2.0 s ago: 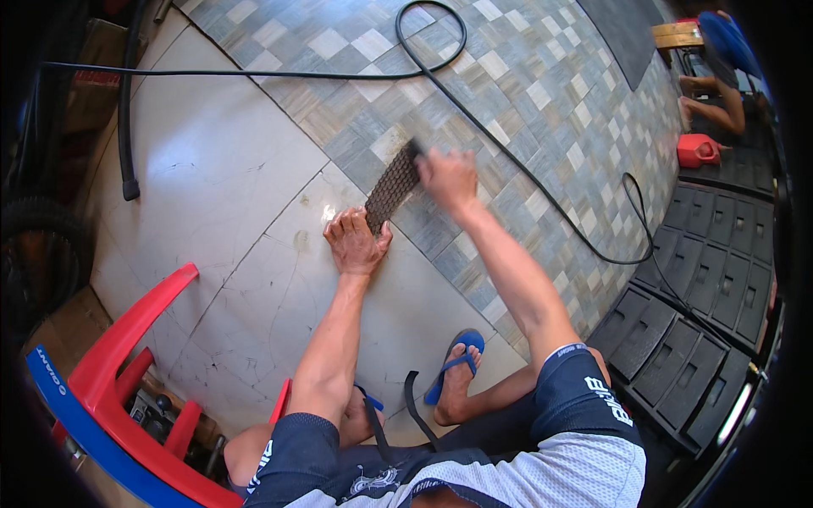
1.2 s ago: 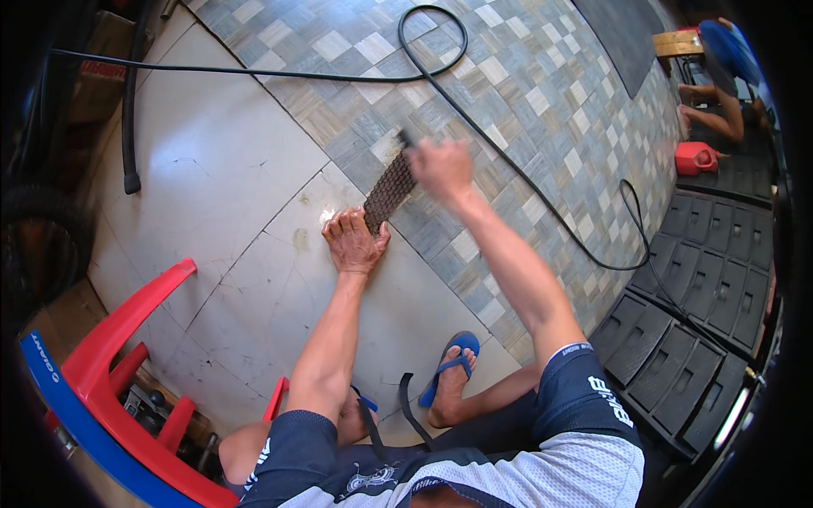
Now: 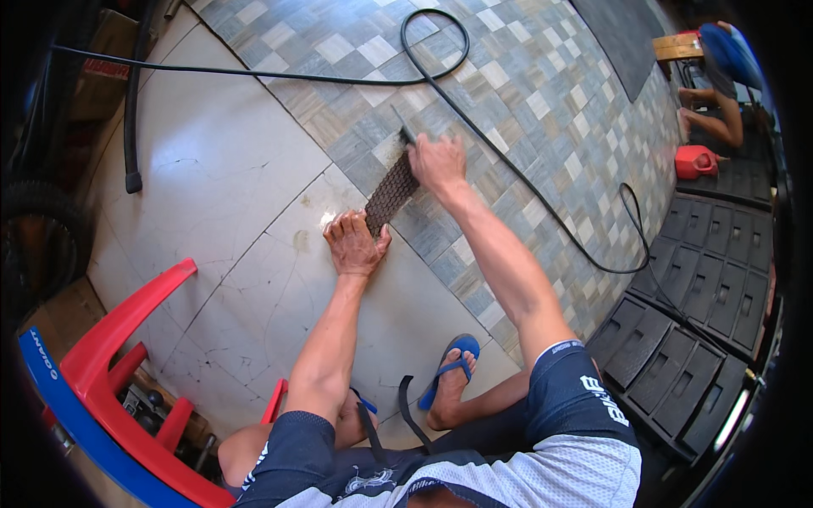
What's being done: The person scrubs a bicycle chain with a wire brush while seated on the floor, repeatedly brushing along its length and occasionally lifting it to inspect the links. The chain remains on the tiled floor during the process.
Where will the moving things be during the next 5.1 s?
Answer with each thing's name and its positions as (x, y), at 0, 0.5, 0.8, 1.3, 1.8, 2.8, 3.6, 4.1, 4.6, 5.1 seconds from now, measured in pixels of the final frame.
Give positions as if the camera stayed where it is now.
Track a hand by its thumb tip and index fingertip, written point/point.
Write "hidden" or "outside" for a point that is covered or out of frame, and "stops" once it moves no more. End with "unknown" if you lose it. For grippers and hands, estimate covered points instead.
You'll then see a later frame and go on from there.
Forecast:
wire brush: (412, 141) (376, 193) (384, 186) (426, 138) (384, 201) (422, 153) (390, 185) (418, 141) (385, 196) (409, 143)
right hand: (401, 157)/(415, 161) (387, 174)/(403, 172) (395, 177)/(408, 176) (411, 163)/(424, 167) (399, 179)/(414, 181) (412, 163)/(425, 166) (396, 186)/(410, 186) (404, 168)/(417, 172) (397, 183)/(411, 182) (400, 160)/(415, 162)

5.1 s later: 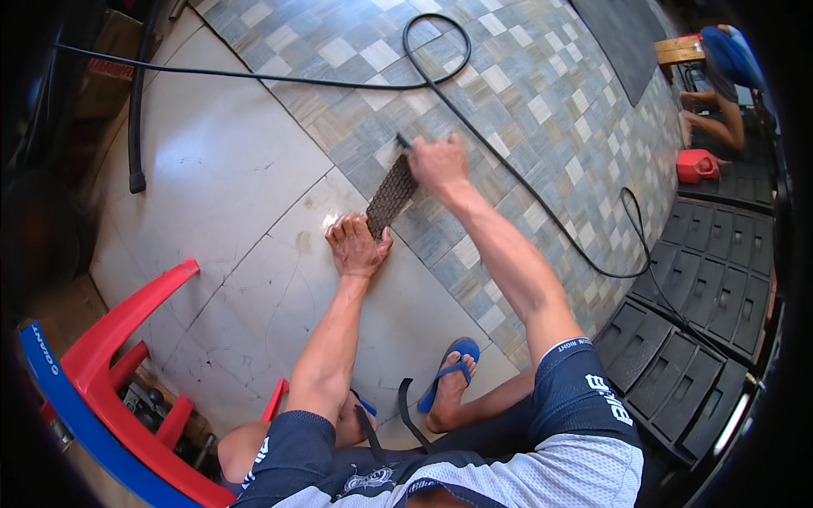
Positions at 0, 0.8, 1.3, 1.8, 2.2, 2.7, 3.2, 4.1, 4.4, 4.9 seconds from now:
rusty bicycle chain: (390, 198) (394, 198) (399, 200) (402, 195) (395, 208) (433, 225) (433, 223) (398, 220) stops
wire brush: (410, 147) (442, 140) (497, 200) (498, 205) stops
left hand: (385, 231)/(364, 217) (383, 228)/(362, 215) (378, 210)/(352, 190) (396, 209)/(372, 173) (396, 211)/(366, 190) (416, 221)/(399, 191) (399, 233)/(396, 191) (300, 223)/(305, 207) (286, 222)/(280, 192) (329, 217)/(339, 195)
right hand: (402, 164)/(417, 166) (437, 150)/(449, 152) (495, 201)/(510, 205) (457, 183)/(471, 171) (433, 205)/(440, 198) (429, 211)/(426, 213) (428, 209)/(425, 210) (475, 203)/(473, 201) (510, 213)/(507, 208) (513, 214)/(510, 207)

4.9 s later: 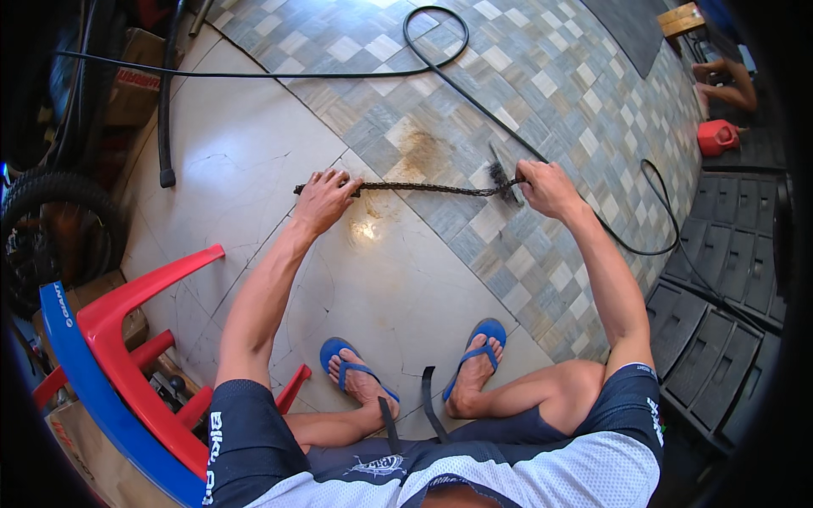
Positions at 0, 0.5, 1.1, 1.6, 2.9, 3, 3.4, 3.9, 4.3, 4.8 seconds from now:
rusty bicycle chain: (406, 187) (384, 178) (368, 200) (381, 205) (391, 196) (394, 196) (396, 196) (396, 196) (387, 199) (386, 203)
left hand: (347, 200)/(356, 179) (222, 177)/(219, 172) (228, 216)/(227, 209) (232, 213)/(235, 209) (216, 209)/(217, 207) (216, 211)/(218, 206) (269, 196)/(271, 170) (447, 175)/(437, 170) (438, 199)/(434, 178) (434, 217)/(435, 205)
right hand: (527, 184)/(523, 178) (539, 183)/(537, 178) (513, 211)/(514, 207) (526, 220)/(527, 214) (521, 226)/(530, 219) (525, 219)/(532, 213) (519, 171)/(522, 169) (489, 188)/(500, 166) (491, 195)/(499, 161) (488, 180)/(503, 158)

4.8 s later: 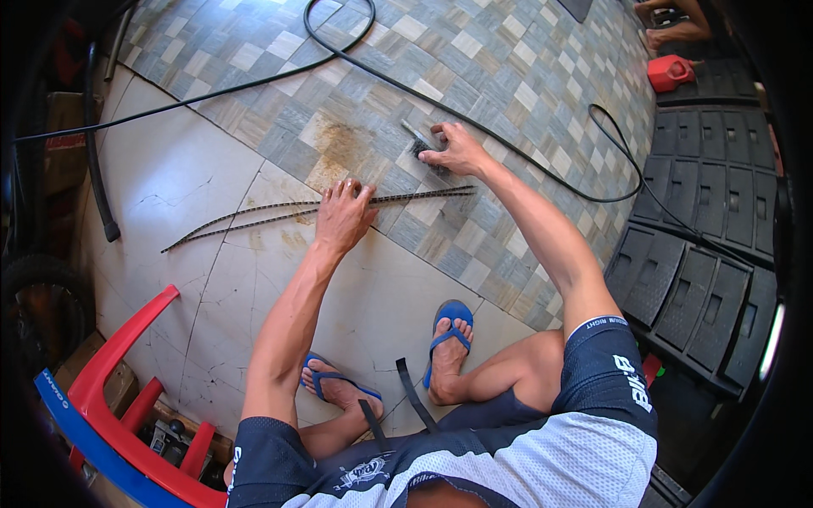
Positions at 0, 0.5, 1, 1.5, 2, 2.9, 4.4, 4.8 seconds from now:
wire brush: (423, 145) (425, 152) (422, 143) (439, 187) (419, 191) (344, 182) (368, 174) (479, 129)
left hand: (369, 208)/(368, 196) (420, 158)/(399, 157) (425, 144)/(404, 146) (283, 222)/(278, 188) (255, 220)/(254, 213) stops
right hand: (420, 158)/(434, 130) (426, 140)/(430, 135) (426, 141)/(421, 138) (428, 179)/(432, 180) (419, 197)/(424, 188) (356, 178)/(350, 176) (395, 164)/(390, 160) (479, 138)/(474, 133)

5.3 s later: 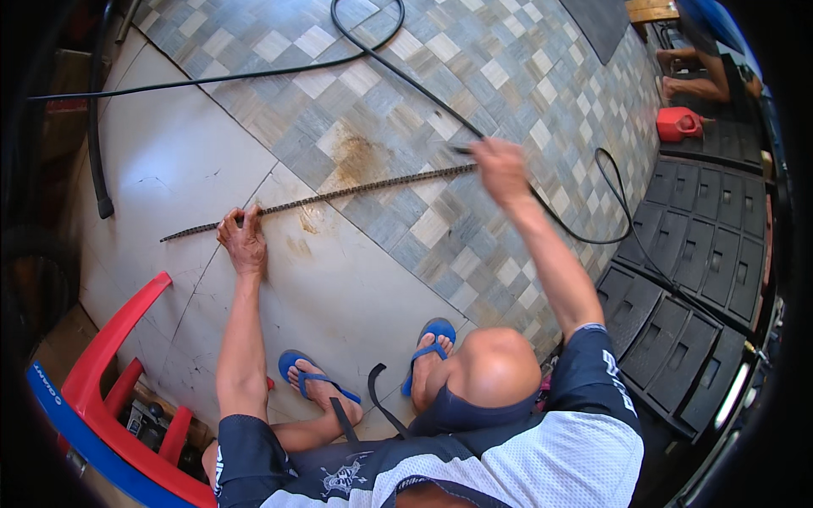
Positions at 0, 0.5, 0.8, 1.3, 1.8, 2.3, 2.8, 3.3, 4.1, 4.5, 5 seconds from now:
rusty bicycle chain: (324, 197) (323, 197) (324, 195) (324, 196) (324, 197) (324, 194) (323, 193) (314, 197) (359, 198) (379, 184) (378, 187)
wire brush: (473, 152) (473, 158) (441, 174) (431, 174) (445, 182) (479, 173) (485, 170) (357, 188) (475, 193) (425, 184) (430, 180)
left hand: (255, 220)/(256, 208) (256, 219)/(256, 207) (256, 219)/(256, 206) (257, 219)/(256, 207) (257, 218)/(255, 207) (257, 217)/(256, 206) (259, 217)/(257, 206) (263, 215)/(260, 204) (315, 207)/(315, 197) (298, 201)/(291, 178) (278, 202)/(277, 194)
right hand: (473, 157)/(469, 152) (471, 162)/(469, 159) (432, 176)/(428, 175) (434, 176)/(428, 172) (448, 185)/(441, 180) (483, 179)/(478, 175) (482, 171)/(479, 165) (370, 184)/(363, 181) (469, 198)/(469, 192) (431, 193)/(434, 183) (428, 176)/(427, 172)

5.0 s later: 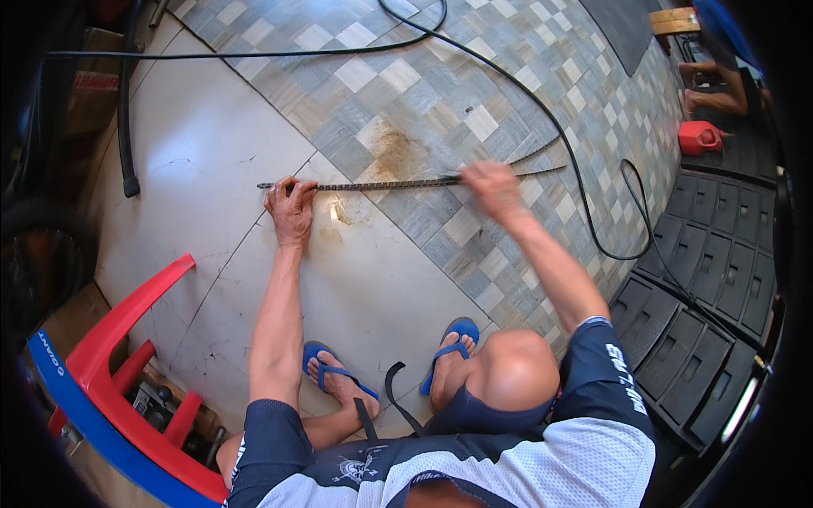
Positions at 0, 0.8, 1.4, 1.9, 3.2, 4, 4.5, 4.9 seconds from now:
wire brush: (464, 179) (376, 183) (418, 182) (407, 181) (473, 167) (509, 184) (483, 183) (401, 178)
right hand: (462, 175)/(461, 171) (401, 181)/(400, 175) (431, 182)/(428, 179) (427, 180)/(424, 179) (467, 173)/(467, 170) (505, 186)/(503, 178) (479, 183)/(479, 179) (424, 180)/(418, 174)

